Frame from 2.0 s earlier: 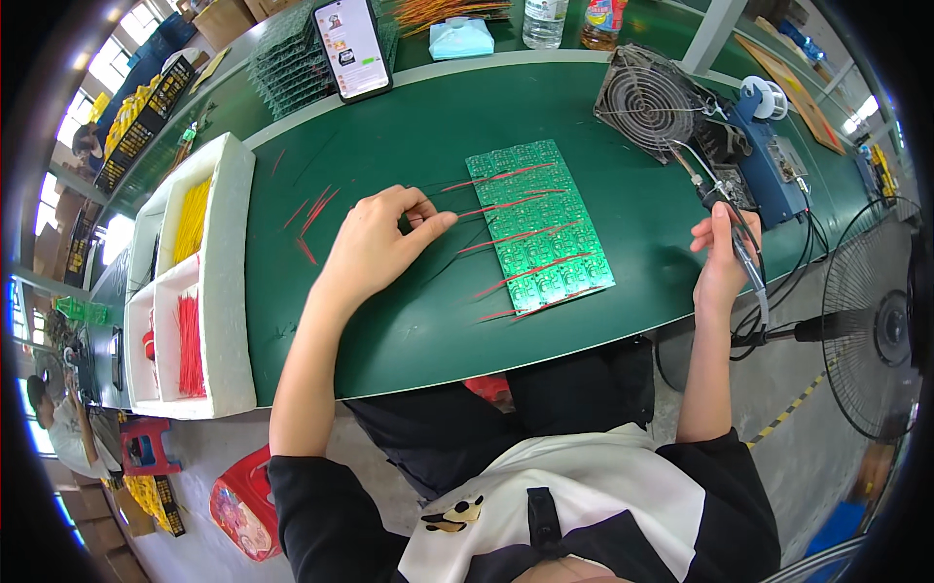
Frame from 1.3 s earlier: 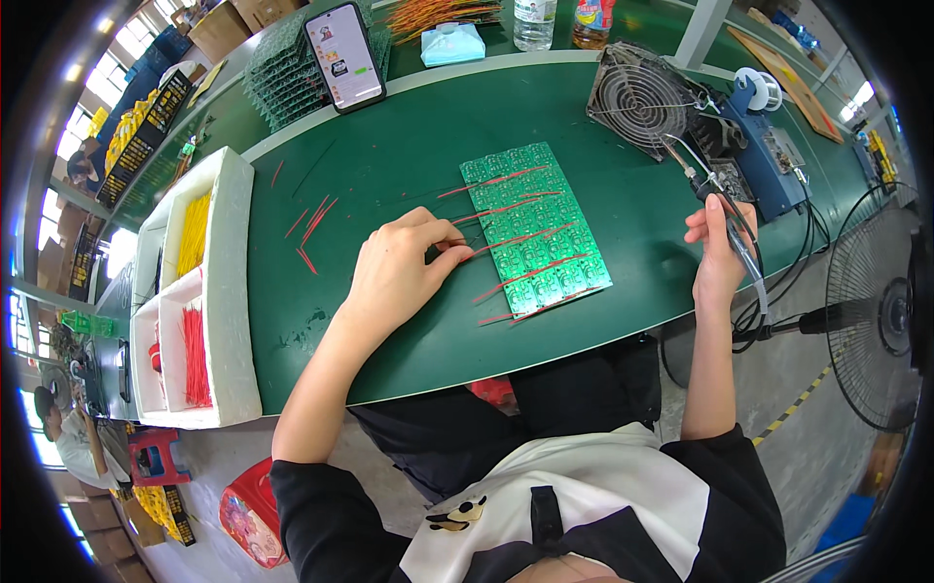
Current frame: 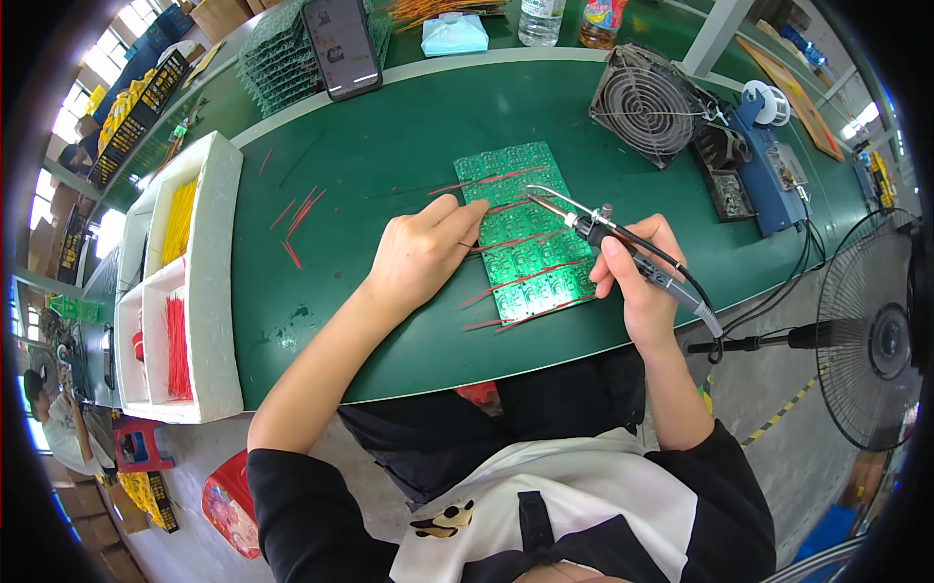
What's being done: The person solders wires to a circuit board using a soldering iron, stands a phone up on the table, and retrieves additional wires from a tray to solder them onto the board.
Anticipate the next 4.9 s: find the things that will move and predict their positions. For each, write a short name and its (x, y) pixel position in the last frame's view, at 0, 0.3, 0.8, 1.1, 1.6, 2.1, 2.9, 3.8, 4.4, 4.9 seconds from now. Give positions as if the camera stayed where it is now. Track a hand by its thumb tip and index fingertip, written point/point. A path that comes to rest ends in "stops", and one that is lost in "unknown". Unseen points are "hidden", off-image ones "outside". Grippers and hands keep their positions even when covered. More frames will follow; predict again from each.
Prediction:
soldering iron: (604, 236) (597, 241) (592, 242) (601, 240) (720, 216) (720, 213) hidden (625, 231) (592, 255) (583, 258)
thin black wire: (496, 206) (495, 207) (495, 206) (497, 206) (500, 205) (433, 188) stops
right hand: (608, 240)/(619, 243) (601, 246)/(613, 247) (592, 248)/(606, 249) (602, 246)/(617, 247) (724, 221)/(724, 225) (724, 216)/(722, 223) unknown

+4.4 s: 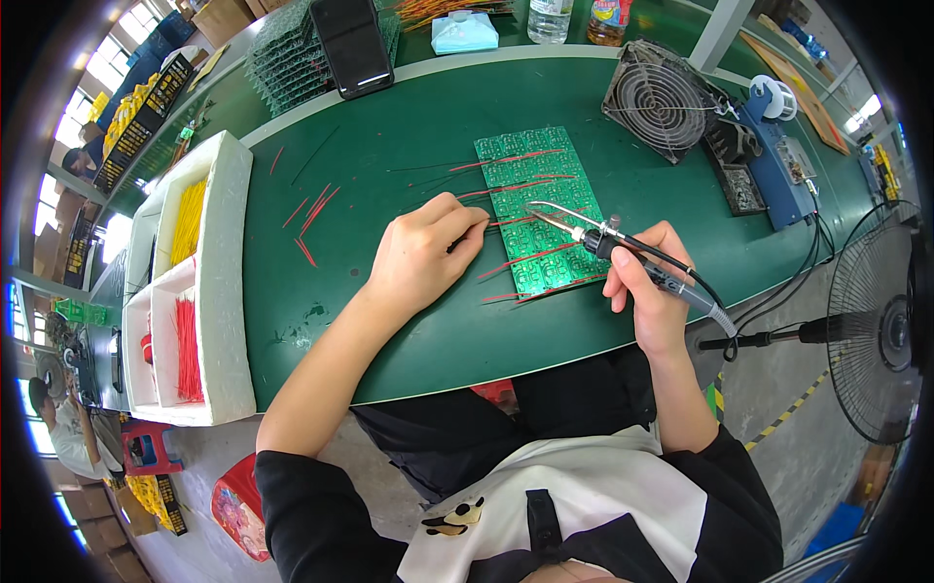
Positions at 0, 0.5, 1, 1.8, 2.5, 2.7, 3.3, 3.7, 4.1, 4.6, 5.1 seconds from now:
soldering iron: (611, 249) (603, 252) (665, 234) (737, 214) (725, 207) (730, 204) (730, 202) (728, 206) (730, 207) (728, 199) (731, 197)
thin black wire: (499, 220) (498, 221) (498, 221) (498, 222) (450, 226) (450, 226) (450, 226) (450, 226) (450, 226) (450, 226) hidden
left hand: (475, 228)/(480, 220) (477, 233)/(482, 223) (476, 233)/(484, 223) (475, 217)/(470, 200) (292, 202)/(274, 184) (191, 201)/(182, 191) (140, 227)/(138, 224) (166, 242)/(168, 238) (155, 245)/(156, 243) (147, 236)/(146, 237) (134, 218)/(132, 217)

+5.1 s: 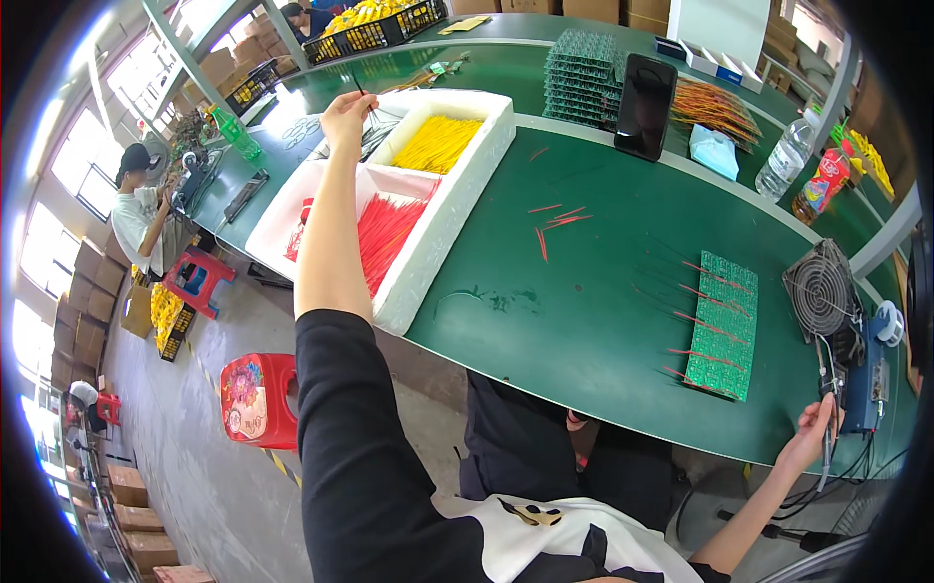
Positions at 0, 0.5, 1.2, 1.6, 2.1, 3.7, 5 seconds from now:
soldering iron: (827, 386) (829, 388) (827, 392) (810, 394) (762, 383) (822, 397) (778, 403)
bunch of black wires: (360, 93) (343, 115) (677, 266) (679, 290) (677, 296) (674, 283) (666, 316)
left hand: (368, 98)/(366, 96) (347, 99)/(352, 100) (676, 288)/(671, 286) (683, 312)/(684, 308) (676, 314)/(679, 310) (676, 290)/(668, 278) (667, 328)/(664, 326)
right hand: (832, 396)/(824, 407) (833, 398)/(824, 408) (829, 391)/(826, 396) (811, 399)/(808, 401) (768, 387)/(769, 396) (825, 402)/(822, 406) (785, 405)/(783, 411)

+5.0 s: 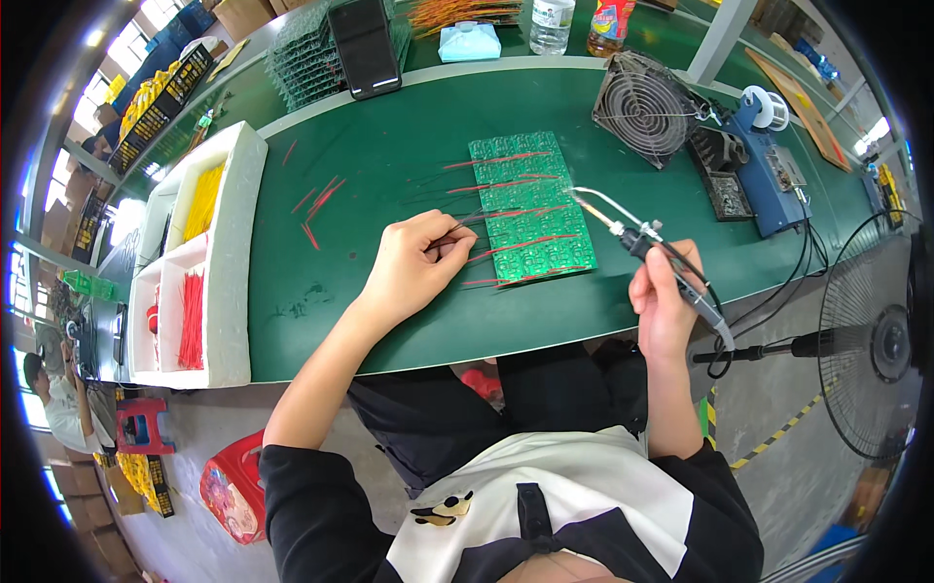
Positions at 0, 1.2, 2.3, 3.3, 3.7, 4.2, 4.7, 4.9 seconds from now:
soldering iron: (648, 249) (593, 276) (718, 222) (691, 213) (633, 238) (619, 249) stops
bunch of black wires: (458, 230) (458, 241) (428, 209) (472, 218) (477, 226) stops
left hand: (465, 241)/(463, 241) (458, 253)/(448, 256) (425, 214)/(427, 218) (476, 223)/(473, 220) (486, 228)/(484, 227) stops
right hand: (657, 248)/(661, 255) (595, 283)/(610, 283) (721, 223)/(720, 229) (689, 216)/(693, 219) (644, 239)/(648, 246) (627, 248)/(633, 254) stops

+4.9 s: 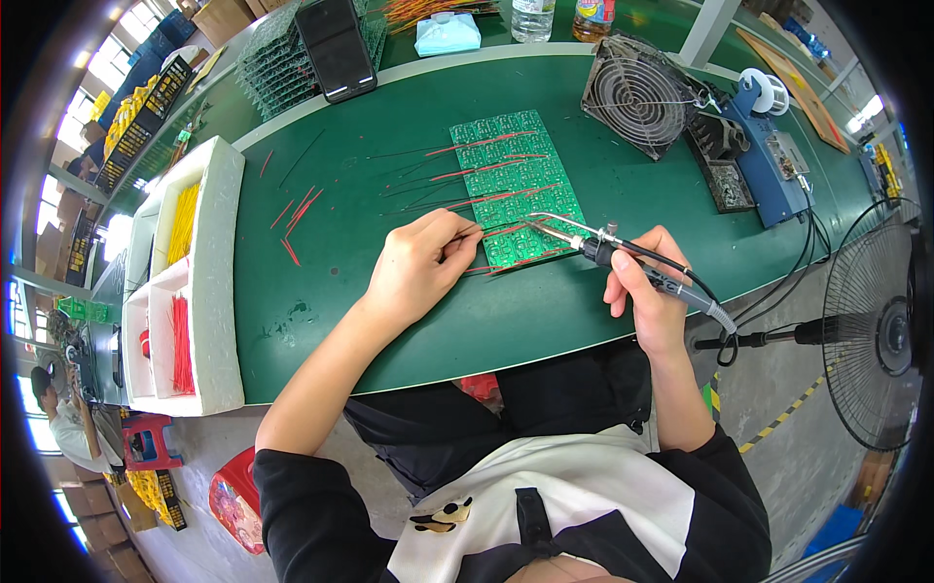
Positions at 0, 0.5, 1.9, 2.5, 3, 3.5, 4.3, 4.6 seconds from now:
soldering iron: (607, 254) (671, 232) (697, 198) (617, 268) (599, 287) (598, 287) (735, 224) (731, 228)
bunch of black wires: (463, 233) (462, 234) (455, 259) (460, 264) (461, 265) (461, 264) (461, 259) (428, 251)
left hand: (471, 237)/(468, 237) (471, 238)/(468, 236) (459, 267)/(468, 261) (466, 270)/(470, 261) (465, 271)/(470, 261) (464, 271)/(469, 262) (464, 268)/(469, 257) (413, 261)/(418, 253)
right hand: (617, 255)/(628, 259) (683, 232)/(682, 241) (699, 202)/(699, 203) (631, 266)/(636, 272) (608, 286)/(619, 288) (606, 287)/(618, 290) (732, 230)/(735, 231) (731, 232)/(732, 234)

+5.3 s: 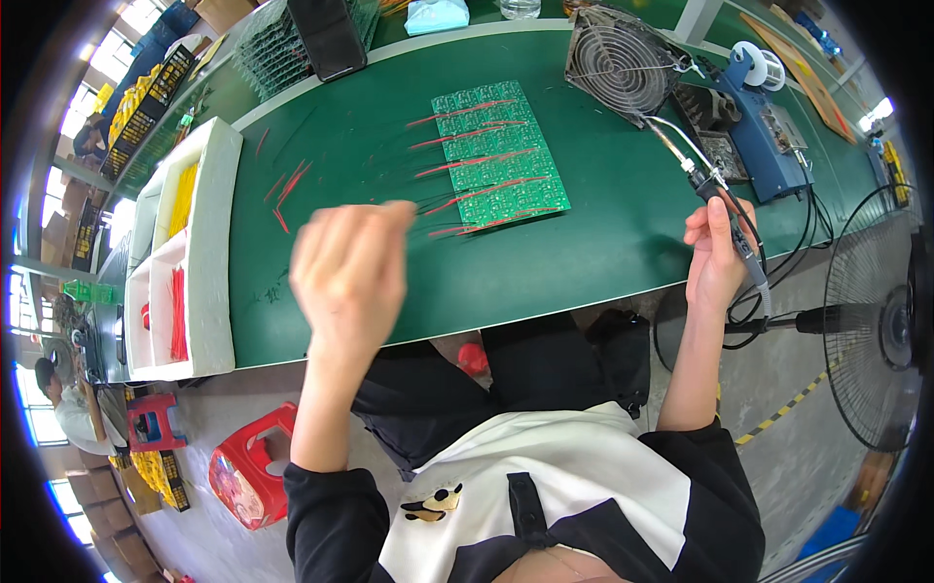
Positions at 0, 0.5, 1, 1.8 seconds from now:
soldering iron: (712, 195) (621, 233) (603, 248) (599, 251)
bunch of black wires: (412, 210) (474, 223) stops
left hand: (394, 220)/(403, 213) (460, 235)/(467, 222) stops
right hand: (713, 198)/(713, 198) (637, 235)/(638, 237) (613, 248)/(623, 252) (612, 252)/(621, 257)

